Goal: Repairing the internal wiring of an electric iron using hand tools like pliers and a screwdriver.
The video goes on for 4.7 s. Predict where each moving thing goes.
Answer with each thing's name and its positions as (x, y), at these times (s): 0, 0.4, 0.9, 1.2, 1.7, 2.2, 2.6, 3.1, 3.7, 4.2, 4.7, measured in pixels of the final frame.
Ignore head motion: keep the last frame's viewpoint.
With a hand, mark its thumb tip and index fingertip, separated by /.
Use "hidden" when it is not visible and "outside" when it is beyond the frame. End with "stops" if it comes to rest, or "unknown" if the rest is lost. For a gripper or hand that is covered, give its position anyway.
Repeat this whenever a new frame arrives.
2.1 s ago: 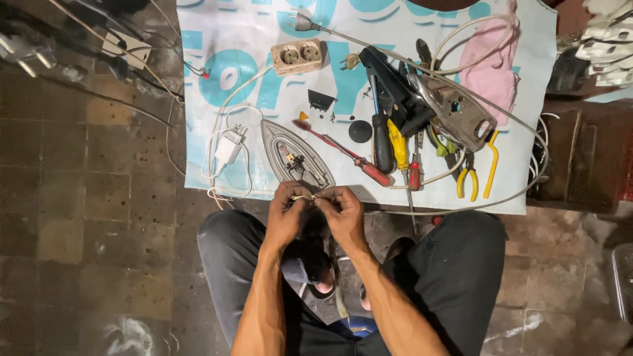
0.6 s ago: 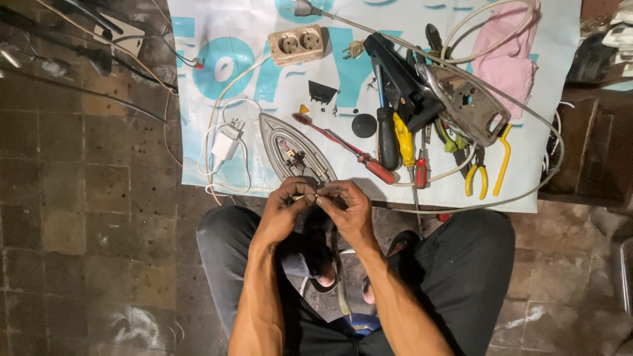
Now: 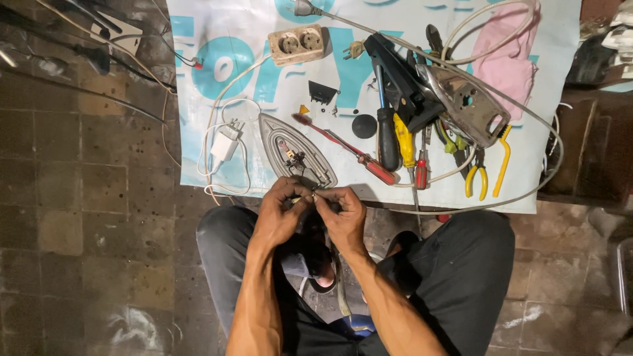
left hand: (312, 200)/(312, 200) (313, 198)/(311, 196) (312, 197)/(310, 198) (313, 197)/(310, 196) (310, 198)/(310, 196) (306, 194)/(309, 191) stops

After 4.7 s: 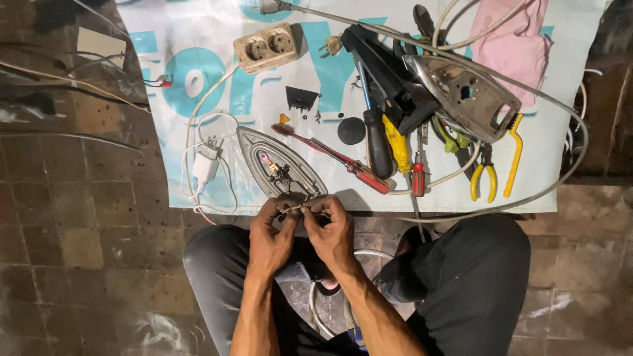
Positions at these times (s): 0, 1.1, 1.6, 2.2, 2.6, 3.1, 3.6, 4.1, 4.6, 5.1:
large red-handled screwdriver: (359, 171) (359, 171) (356, 162) (336, 237) (337, 237) (336, 238) (332, 232) (328, 228) stops
iron soleplate with wiring: (279, 168) (279, 181) stops
right hand: (306, 209)/(315, 212) (414, 164)/(426, 154) (349, 171)/(349, 159) (336, 244)/(334, 234) (332, 242)/(338, 235) (326, 242)/(335, 234) (325, 234)/(332, 232) (320, 233)/(329, 229) (318, 237)/(329, 229) (323, 229)/(329, 228)

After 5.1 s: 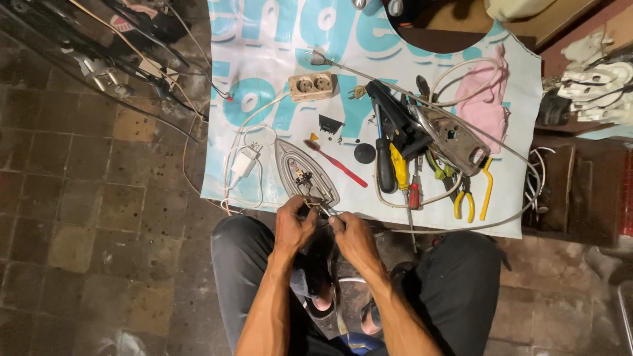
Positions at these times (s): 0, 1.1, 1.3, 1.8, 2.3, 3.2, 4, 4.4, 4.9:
right hand: (332, 222)/(336, 223) (325, 224)/(335, 222) (332, 219)/(334, 221) (328, 216)/(332, 221) (328, 218)/(330, 218) (328, 213)/(330, 219) (328, 213)/(329, 217) (324, 221)/(334, 215) (328, 210)/(330, 212)

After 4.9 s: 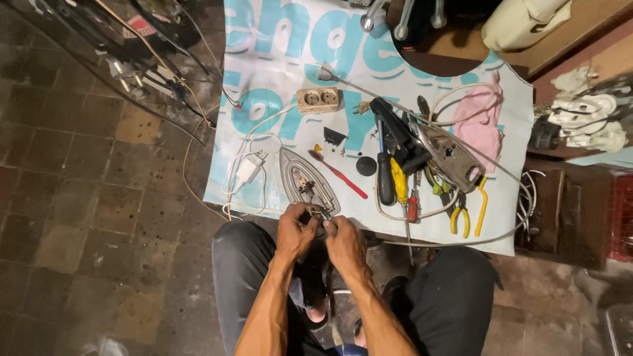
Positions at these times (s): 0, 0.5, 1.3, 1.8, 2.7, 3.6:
large red-handled screwdriver: (329, 222) (331, 218) (428, 213) (427, 210) (434, 203) hidden
left hand: (317, 218)/(319, 212) (317, 217)/(318, 207) (321, 231)/(314, 222) (323, 232)/(316, 226) (323, 238)/(314, 226) (327, 241)/(323, 232)
right hand: (329, 223)/(330, 225) (328, 222)/(331, 227) (450, 181)/(455, 178) (446, 170)/(458, 166) (445, 169)/(458, 161) (459, 210)/(456, 189)

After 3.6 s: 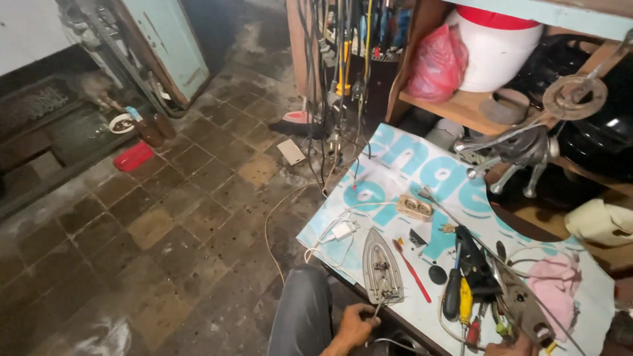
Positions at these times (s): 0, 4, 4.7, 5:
iron soleplate with wiring: (382, 268) (413, 262) (411, 267) (399, 254)
left hand: (375, 322)/(373, 313) (412, 238)/(408, 234) (412, 308)/(418, 293) (411, 300)/(414, 287)
right hand: (516, 351)/(517, 328) (483, 352)/(491, 347) (443, 337)/(444, 334) (432, 328)/(434, 325)

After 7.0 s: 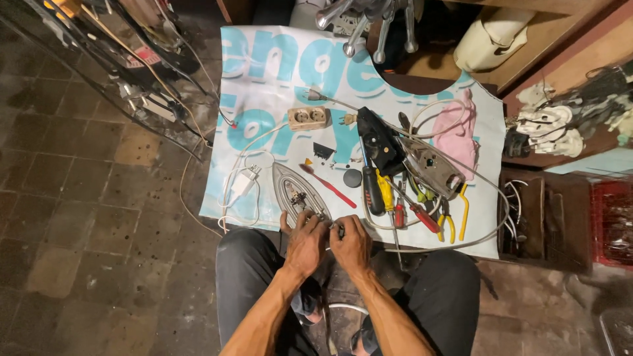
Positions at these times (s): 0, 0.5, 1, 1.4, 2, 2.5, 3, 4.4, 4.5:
yellow-handled pliers: (445, 220) (445, 220) (440, 221) (438, 223) (439, 233) (331, 258) (333, 244) (326, 250) (326, 248)
right hand: (337, 227)/(337, 227) (351, 217)/(349, 210) (441, 209)/(446, 206) (436, 213)/(443, 215) (441, 223)/(445, 225) (336, 256)/(334, 257) (336, 249)/(337, 254) (340, 242)/(329, 246) (339, 242)/(327, 245)

